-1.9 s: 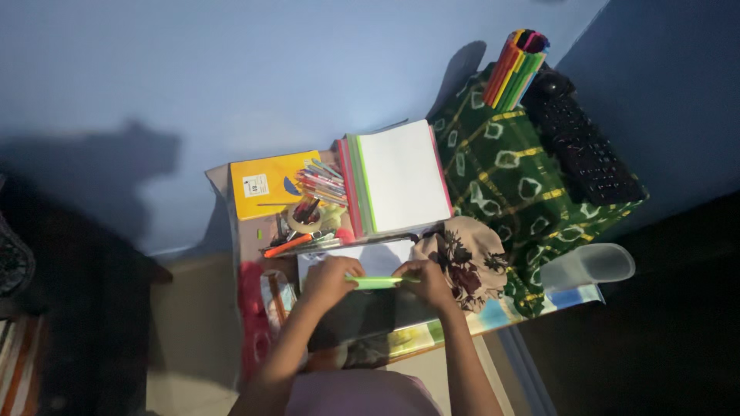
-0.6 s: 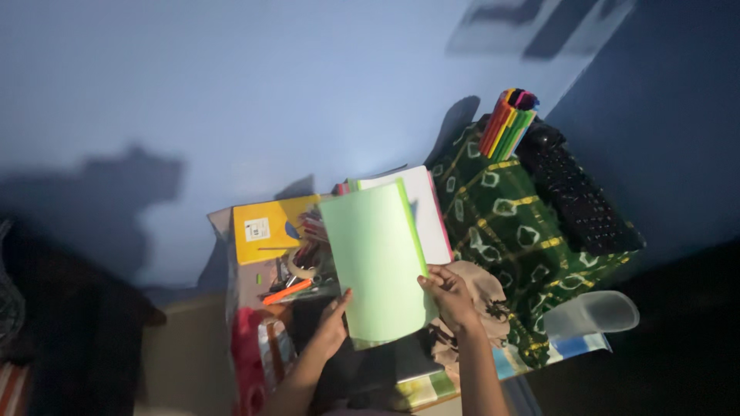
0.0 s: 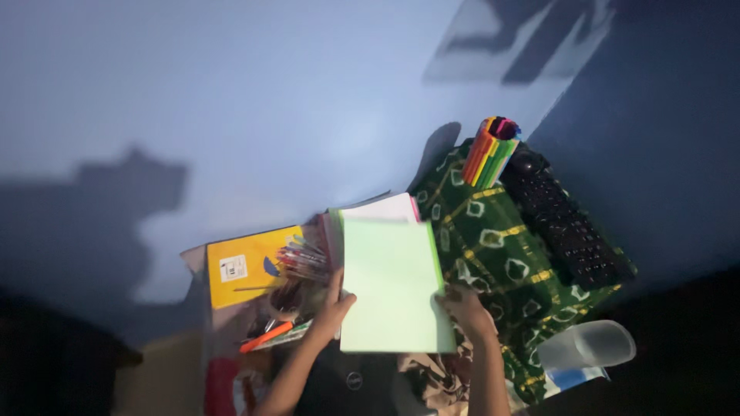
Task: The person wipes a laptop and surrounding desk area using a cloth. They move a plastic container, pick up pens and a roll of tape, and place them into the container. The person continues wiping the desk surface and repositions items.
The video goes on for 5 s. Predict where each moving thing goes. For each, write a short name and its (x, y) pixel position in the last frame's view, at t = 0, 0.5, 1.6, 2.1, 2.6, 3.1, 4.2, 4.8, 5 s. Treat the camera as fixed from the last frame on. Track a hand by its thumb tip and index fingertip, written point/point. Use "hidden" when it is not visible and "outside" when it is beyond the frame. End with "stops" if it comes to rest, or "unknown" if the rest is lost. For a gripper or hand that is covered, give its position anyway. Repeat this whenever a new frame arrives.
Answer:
light green file folder: (393, 285) (390, 252) (378, 251) (386, 248) (385, 255) stops
left hand: (355, 295)/(346, 266) (365, 277)/(350, 258) (359, 296)/(328, 275) (373, 307)/(349, 280) (356, 323)/(343, 291) (341, 411)/(328, 363) outside/(326, 358) (347, 408)/(338, 358) (341, 393)/(332, 350)
right hand: (441, 298)/(447, 288) (433, 253)/(437, 241) (415, 275)/(431, 251) (417, 273)/(433, 255) (412, 301)/(425, 272) (339, 394)/(339, 356) (341, 406)/(352, 367) (352, 412)/(348, 373) (354, 402)/(359, 357)

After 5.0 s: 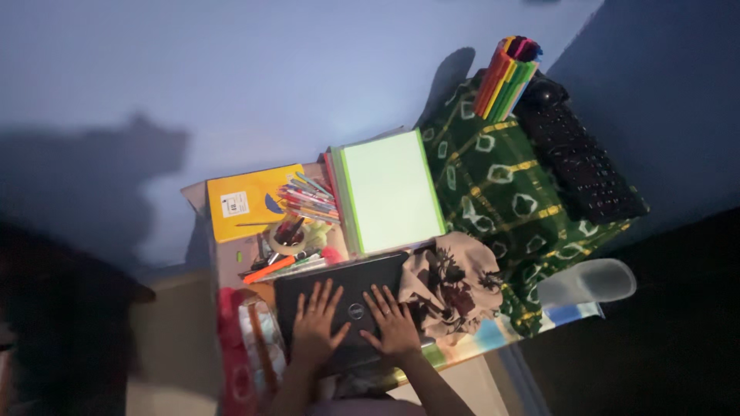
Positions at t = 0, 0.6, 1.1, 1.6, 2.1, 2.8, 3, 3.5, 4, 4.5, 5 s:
patterned pencil pouch with brown zipper: (261, 344) (261, 344) (261, 344) (261, 344) (261, 344) (261, 344) (261, 344) (261, 344) (265, 335) outside outside
left hand: (349, 325)/(340, 287) (339, 324)/(327, 289) (337, 331)/(318, 298) (340, 340)/(322, 305) (340, 340)/(321, 307) (345, 341)/(328, 306) (331, 346)/(317, 311) (288, 371)/(253, 344) (259, 384)/(223, 366) outside outside
right hand: (361, 334)/(366, 293) (392, 314)/(413, 284) (374, 312)/(397, 285) (410, 322)/(420, 285) (430, 322)/(439, 302) (391, 306)/(397, 280) (345, 354)/(346, 316) (346, 343)/(347, 312) (285, 354)/(290, 342) outside outside

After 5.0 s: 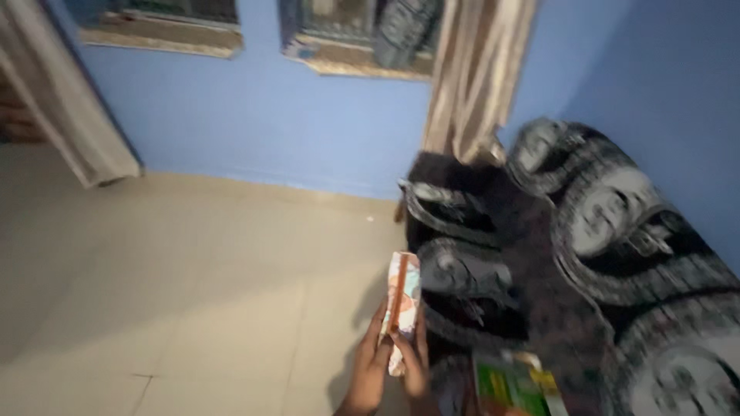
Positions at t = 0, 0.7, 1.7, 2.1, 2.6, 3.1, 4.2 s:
patterned pencil pouch with brown zipper: (401, 305) (350, 120) (325, 52) (326, 47) (322, 56) (318, 61) (321, 38)
left hand: (388, 338)/(386, 302) (341, 144)/(340, 131) (316, 66)/(319, 64) (315, 53)/(319, 50) (316, 63)/(311, 51) (312, 72)/(309, 55) (306, 86)/(301, 66)
right hand: (400, 336)/(414, 310) (360, 158)/(367, 142) (328, 76)/(334, 73) (328, 68)/(335, 62) (328, 77)/(337, 68) (326, 69)/(331, 59) (328, 74)/(329, 59)

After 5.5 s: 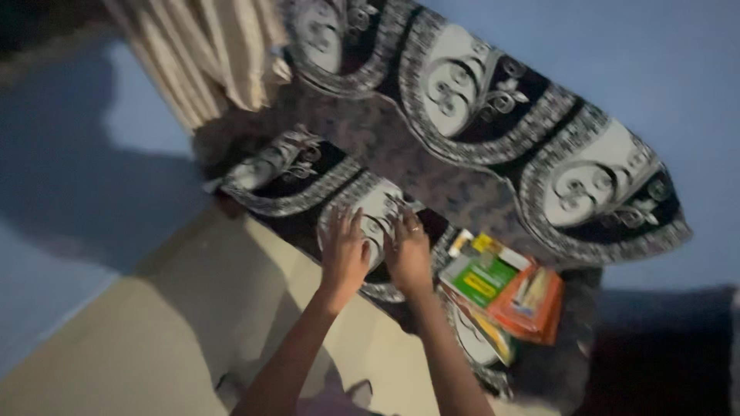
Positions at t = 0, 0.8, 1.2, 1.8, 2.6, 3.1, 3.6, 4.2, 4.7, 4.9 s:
left hand: (371, 246)/(359, 208) (575, 291)/(599, 258) (684, 351)/(716, 326) outside outside outside outside outside outside outside
right hand: (387, 236)/(394, 215) (601, 306)/(617, 289) (710, 371)/(737, 360) outside outside outside outside outside outside outside

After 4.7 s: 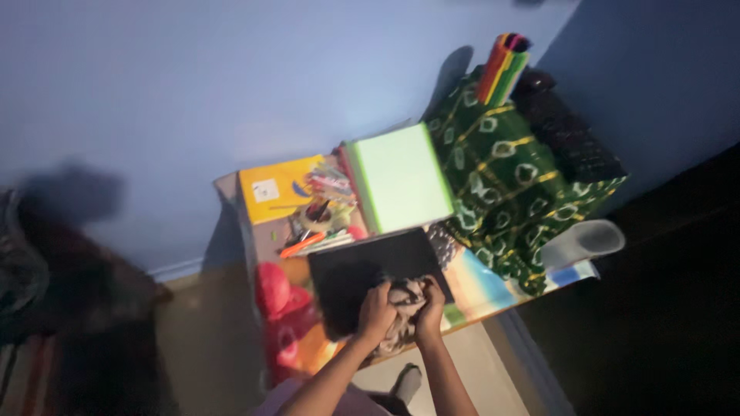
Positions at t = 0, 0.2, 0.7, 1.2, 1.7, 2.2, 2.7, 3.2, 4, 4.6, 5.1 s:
beige floral cloth: (404, 306) (393, 304) (381, 342) outside outside outside outside outside outside outside outside
left hand: (393, 296)/(394, 277) (386, 292)/(392, 292) (370, 349)/(372, 324) outside outside outside outside outside outside outside outside/(205, 415)
right hand: (428, 286)/(419, 278) (391, 299)/(415, 280) (371, 363)/(401, 335) outside outside outside outside outside outside outside outside

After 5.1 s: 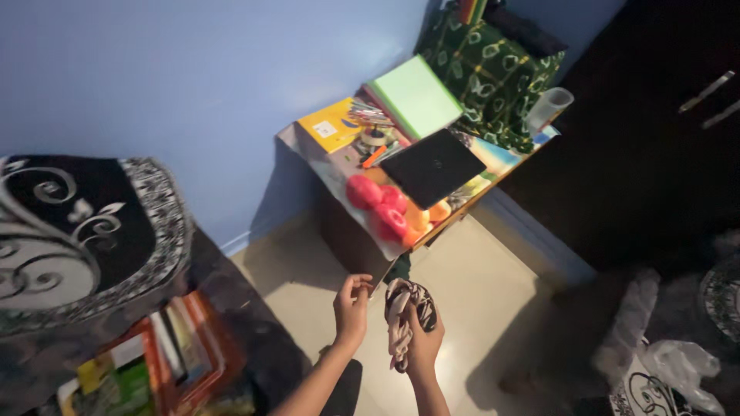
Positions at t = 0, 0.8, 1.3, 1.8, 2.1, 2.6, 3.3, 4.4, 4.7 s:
beige floral cloth: (408, 314) (426, 206) (412, 179) (446, 148) (436, 149) (414, 182) (426, 161) (413, 157) (398, 161)
left hand: (364, 285)/(369, 280) (396, 199)/(393, 191) (411, 205)/(386, 176) (395, 208)/(375, 177) (385, 196)/(378, 170) (406, 204)/(379, 167) (412, 206)/(388, 180) (379, 194)/(370, 170) (390, 204)/(372, 170)
right hand: (411, 305)/(412, 298) (425, 201)/(432, 193) (412, 186)/(413, 166) (443, 156)/(455, 144) (437, 146)/(437, 139) (420, 185)/(411, 167) (424, 178)/(415, 162) (402, 157)/(405, 142) (404, 170)/(392, 158)

